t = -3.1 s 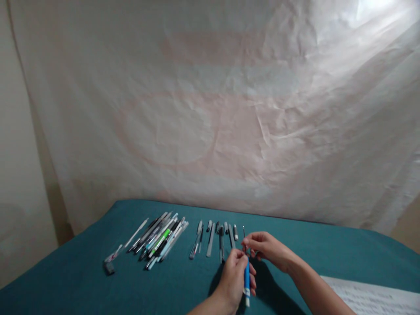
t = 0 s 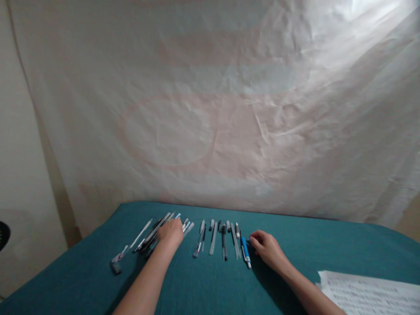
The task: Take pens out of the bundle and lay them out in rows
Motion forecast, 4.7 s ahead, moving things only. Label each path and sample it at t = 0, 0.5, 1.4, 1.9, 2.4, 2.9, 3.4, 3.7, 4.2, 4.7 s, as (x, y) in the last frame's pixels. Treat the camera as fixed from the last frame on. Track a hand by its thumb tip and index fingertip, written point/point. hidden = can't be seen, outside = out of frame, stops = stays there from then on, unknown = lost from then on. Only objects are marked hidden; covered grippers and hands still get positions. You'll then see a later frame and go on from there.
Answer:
pale gray pen: (184, 230) (210, 240) (259, 288) (257, 290) (259, 291) (259, 290) (260, 294) stops
clear pen cap: hidden (222, 219) (256, 249) (257, 250) (253, 232) (245, 227) stops
left hand: (180, 229)/(180, 230) (217, 233)/(211, 240) (258, 256)/(263, 267) (256, 254)/(263, 270) (261, 260)/(266, 267) (262, 261)/(269, 269) (264, 263)/(273, 276) (266, 266)/(275, 279) stops
right hand: (251, 237)/(250, 241) (249, 232)/(249, 237) (255, 248)/(261, 258) (255, 249)/(261, 259) (252, 226)/(254, 234) (245, 222)/(246, 224) (245, 252)/(243, 251) (246, 260)/(241, 251) stops

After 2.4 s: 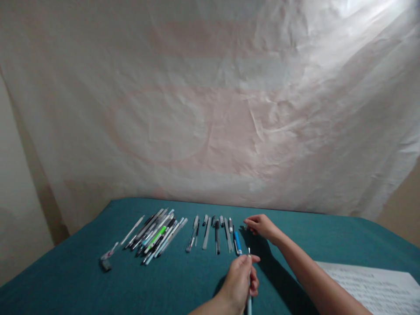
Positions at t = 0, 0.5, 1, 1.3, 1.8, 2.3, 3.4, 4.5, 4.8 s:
clear pen cap: (245, 227) (238, 222) stops
left hand: (251, 254)/(257, 260) (253, 254)/(259, 262) (255, 257)/(263, 269) (256, 259)/(264, 271) (258, 260)/(266, 272) (258, 261)/(265, 272) (243, 246)/(251, 255) stops
right hand: (244, 221)/(246, 229) (237, 217)/(238, 220) (237, 246)/(235, 245) (238, 254)/(233, 246) (238, 257)/(233, 247) (238, 257)/(233, 246) (247, 243)/(248, 251) (250, 243)/(247, 248) (249, 240)/(248, 248)

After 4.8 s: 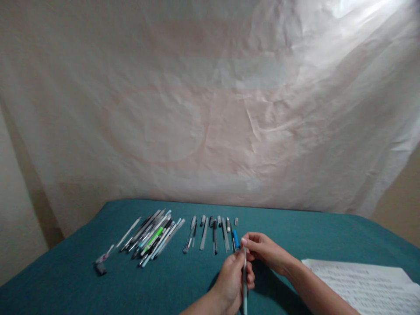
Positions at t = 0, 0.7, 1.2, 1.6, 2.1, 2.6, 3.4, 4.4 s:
pale gray pen: (245, 281) (245, 282) (244, 280) (244, 281) (244, 272) (245, 273) stops
right hand: (245, 240)/(245, 247) (245, 241)/(247, 247) (246, 239)/(240, 242) (245, 240)/(245, 247) (244, 226)/(241, 226) (240, 227)/(239, 225) (239, 229)/(239, 227) (239, 228)/(242, 231)

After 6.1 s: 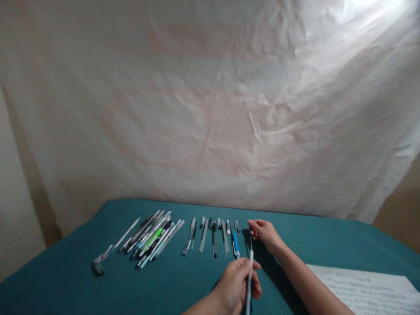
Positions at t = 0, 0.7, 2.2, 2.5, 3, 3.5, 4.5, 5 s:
pale gray pen: (250, 283) (246, 278) (249, 242) (244, 240) stops
thin pen refill: (251, 238) (247, 240) (243, 243) hidden hidden hidden hidden hidden
white pen: hidden hidden hidden hidden hidden hidden (151, 231) (199, 227)
left hand: (251, 260)/(258, 267) (242, 251)/(247, 256) (250, 257)/(261, 271) (249, 256)/(261, 271) (251, 256)/(260, 271) (201, 235)/(202, 233) (156, 223)/(158, 223) (203, 219)/(205, 220)
right hand: (249, 220)/(249, 227) (246, 233)/(247, 244) (245, 227)/(247, 227) (246, 227)/(246, 227) (248, 228)/(247, 229) (250, 227)/(247, 227) (250, 226)/(247, 227) (250, 223)/(248, 224)

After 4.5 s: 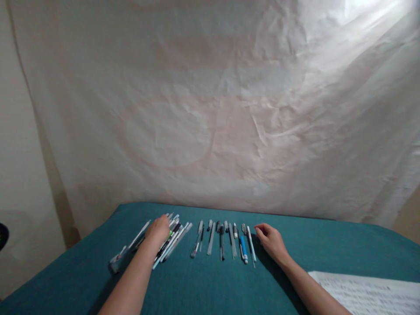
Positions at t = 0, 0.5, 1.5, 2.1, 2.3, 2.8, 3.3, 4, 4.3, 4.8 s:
white pen: (161, 233) (207, 229) (242, 277) (244, 280) (248, 282) stops
translucent pen cap: hidden (216, 208) (241, 239) (249, 232) (261, 234) (255, 231) (254, 229) (253, 229) stops
left hand: (166, 225)/(168, 225) (211, 222)/(213, 222) (242, 245)/(248, 256) (245, 253)/(254, 261) (252, 263)/(255, 259) (252, 261)/(257, 260) (251, 259)/(255, 259) (251, 259)/(255, 260) (251, 260)/(255, 260) (248, 256)/(252, 259)
right hand: (258, 229)/(255, 230) (257, 225)/(255, 227) (241, 238)/(245, 252) (251, 226)/(250, 235) (261, 225)/(260, 232) (258, 228)/(257, 229) (257, 234)/(255, 229) (257, 235)/(255, 230) (256, 234)/(255, 231) (247, 231)/(252, 244)

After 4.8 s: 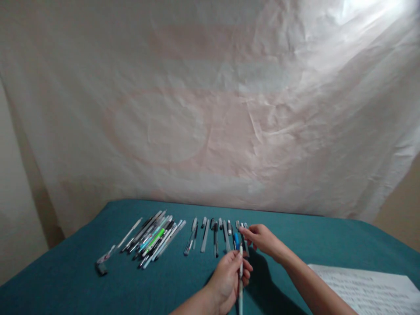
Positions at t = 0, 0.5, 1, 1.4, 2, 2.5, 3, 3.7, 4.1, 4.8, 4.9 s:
right hand: (241, 228)/(246, 241) (235, 235)/(243, 245) (240, 234)/(239, 242) (238, 237)/(243, 245) (240, 239)/(243, 244) (240, 237)/(244, 243) (242, 237)/(240, 242) (242, 234)/(242, 238) (251, 229)/(248, 229) (250, 233)/(251, 233) (250, 233)/(251, 233)

